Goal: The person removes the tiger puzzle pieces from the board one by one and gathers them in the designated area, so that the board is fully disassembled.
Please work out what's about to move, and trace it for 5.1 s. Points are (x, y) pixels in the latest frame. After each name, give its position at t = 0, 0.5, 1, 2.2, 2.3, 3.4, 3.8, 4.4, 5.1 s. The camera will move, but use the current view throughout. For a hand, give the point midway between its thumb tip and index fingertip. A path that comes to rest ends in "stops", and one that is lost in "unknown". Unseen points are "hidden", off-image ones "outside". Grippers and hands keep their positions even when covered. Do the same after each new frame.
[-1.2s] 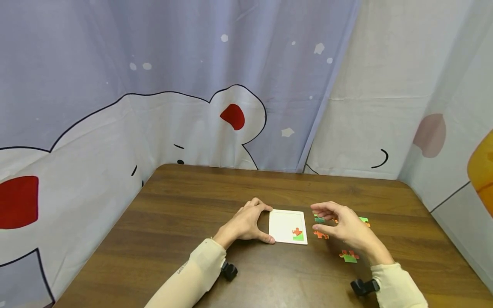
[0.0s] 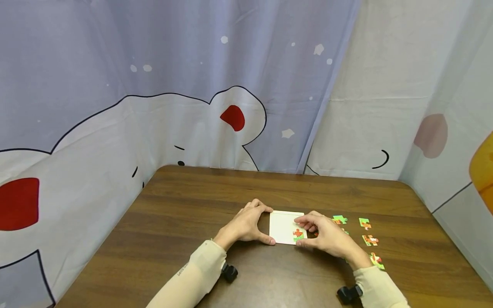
green and orange puzzle piece: (298, 235) (298, 236) (299, 236) (299, 235) (300, 234) (321, 221) (327, 234) (328, 249) hidden
right hand: (292, 231) (293, 235) (294, 235) (295, 232) (295, 231) (318, 220) (324, 233) (324, 245) unknown

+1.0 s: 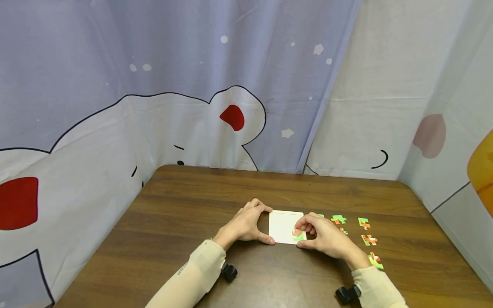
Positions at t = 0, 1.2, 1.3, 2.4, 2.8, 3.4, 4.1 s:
green and orange puzzle piece: (298, 235) (298, 235) (299, 234) (321, 221) (327, 234) (328, 248) hidden
right hand: (293, 235) (294, 232) (295, 231) (317, 220) (323, 233) (323, 245) unknown

